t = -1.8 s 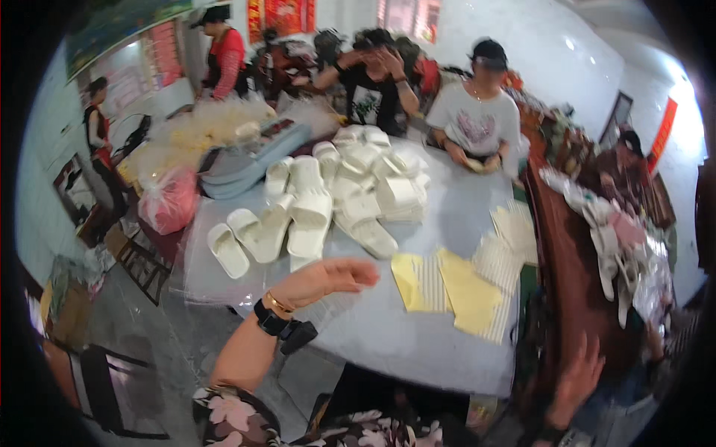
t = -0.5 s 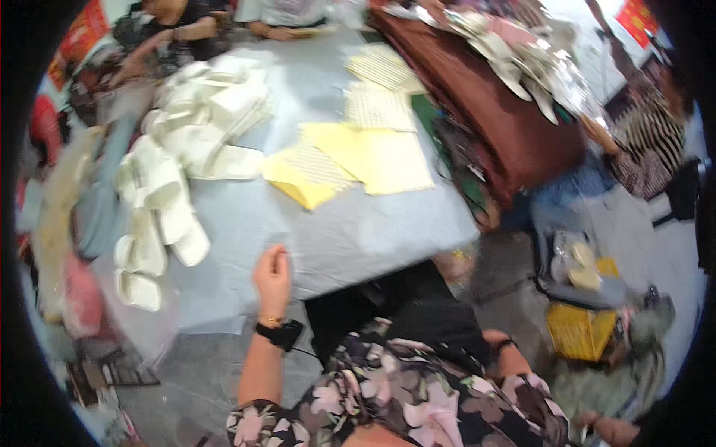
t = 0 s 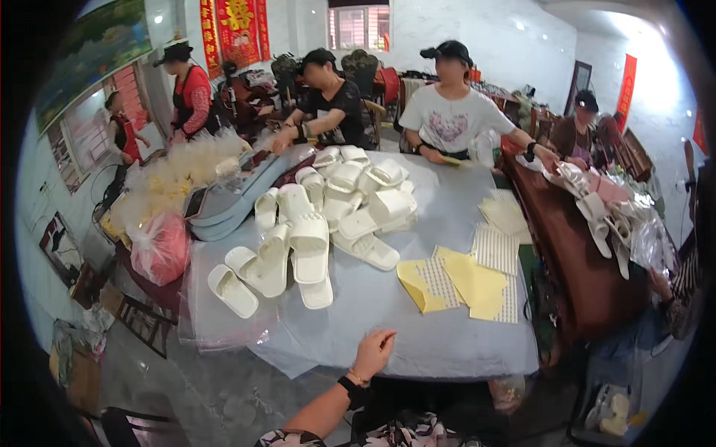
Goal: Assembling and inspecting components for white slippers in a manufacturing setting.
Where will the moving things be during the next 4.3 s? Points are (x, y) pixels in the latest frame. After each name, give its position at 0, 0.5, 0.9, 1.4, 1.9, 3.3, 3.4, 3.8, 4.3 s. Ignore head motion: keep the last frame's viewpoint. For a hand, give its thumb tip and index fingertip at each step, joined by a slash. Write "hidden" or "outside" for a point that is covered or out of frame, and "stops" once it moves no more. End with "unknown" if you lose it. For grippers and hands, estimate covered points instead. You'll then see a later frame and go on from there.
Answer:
right hand: (501, 401)/(498, 399) (483, 374)/(479, 372) (486, 362)/(482, 362) (499, 372)/(496, 373) (528, 392)/(526, 393) (546, 275)/(532, 270) (563, 269)/(554, 265) (637, 208)/(630, 203) unknown

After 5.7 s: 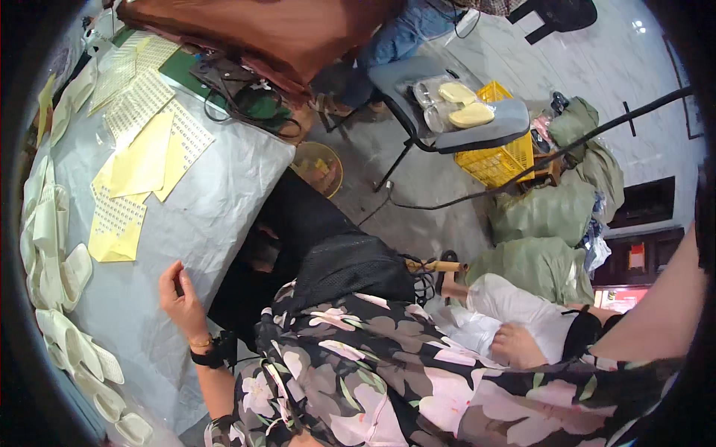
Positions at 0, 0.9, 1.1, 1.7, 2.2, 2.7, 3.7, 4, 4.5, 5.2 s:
white slipper: outside outside outside outside outside outside outside outside outside (90, 312)
white slipper: hidden hidden hidden hidden hidden hidden hidden hidden (134, 71) (87, 238)
left hand: (179, 274)/(177, 264) (240, 295)/(252, 281) (157, 384)/(155, 367) (195, 327)/(180, 321) (173, 276)/(157, 271) (181, 277)/(167, 274) (183, 265)/(167, 264) (182, 265)/(169, 263) (165, 256)/(143, 243) (143, 329)/(118, 302)

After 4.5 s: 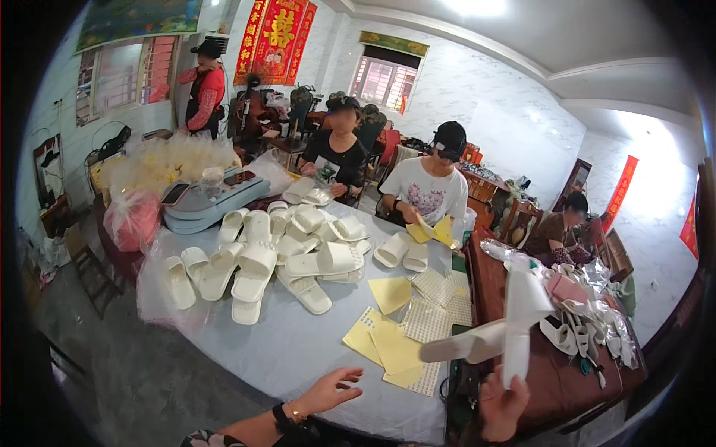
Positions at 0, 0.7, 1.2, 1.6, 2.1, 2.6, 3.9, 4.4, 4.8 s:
white slipper: (521, 318) (347, 355) (365, 365) (351, 359) (352, 367) (348, 365) (355, 359) stops
white slipper: (468, 344) (384, 348) (368, 392) (402, 377) (389, 368) stops
left hand: (359, 391)/(359, 371) (334, 389)/(338, 366) (336, 403)/(346, 376) (333, 388)/(337, 367) (343, 381)/(345, 370) (338, 381)/(330, 356) (366, 409)/(377, 393) stops
right hand: (516, 376)/(508, 365) (399, 390)/(395, 383) (356, 404)/(352, 380) (414, 377)/(416, 362) (398, 374)/(409, 359) (399, 382)/(407, 368) (388, 380)/(389, 379) (399, 386)/(401, 386) (462, 415)/(462, 417)

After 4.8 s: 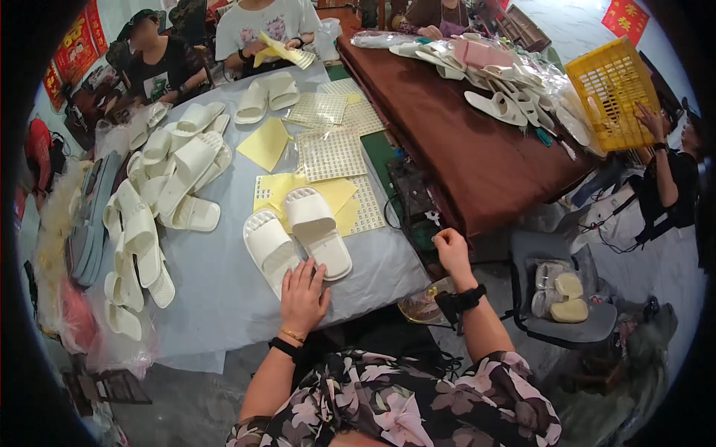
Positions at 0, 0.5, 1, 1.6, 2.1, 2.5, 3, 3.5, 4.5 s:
right hand: (434, 237)/(435, 237) (425, 233)/(432, 229) (384, 230)/(384, 225) (328, 247)/(329, 245) (330, 245)/(330, 243) (331, 244)/(331, 241) (328, 244)/(329, 241) (333, 245)/(332, 240) (334, 248)/(330, 242)

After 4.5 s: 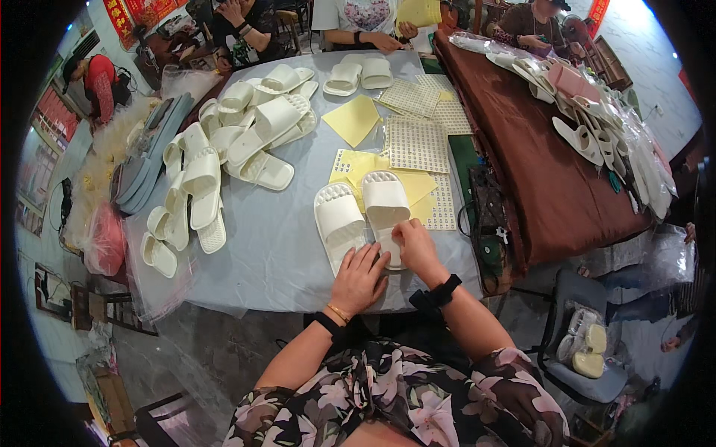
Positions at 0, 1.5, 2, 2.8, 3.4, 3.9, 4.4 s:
left hand: (385, 278)/(386, 253) (383, 278)/(386, 253) (381, 277)/(384, 253) (381, 278)/(383, 254) (374, 273)/(377, 252) (378, 280)/(376, 252) (379, 275)/(373, 248)
right hand: (399, 238)/(397, 232) (488, 240)/(488, 245) (486, 248)/(490, 249) (492, 230)/(490, 228) (388, 209)/(397, 205) (377, 218)/(377, 217) (382, 214)/(385, 206)

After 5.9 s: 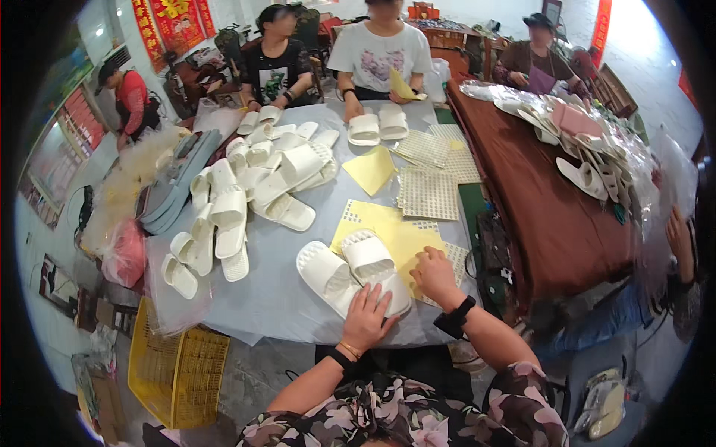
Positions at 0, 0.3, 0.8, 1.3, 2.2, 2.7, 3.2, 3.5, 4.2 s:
right hand: (413, 275)/(417, 262) (405, 277)/(407, 251) (421, 262)/(418, 250) (430, 235)/(431, 234) (431, 236)/(433, 233) (433, 236)/(434, 233) (434, 236)/(434, 234) (433, 238)/(435, 235) (394, 282)/(395, 283)

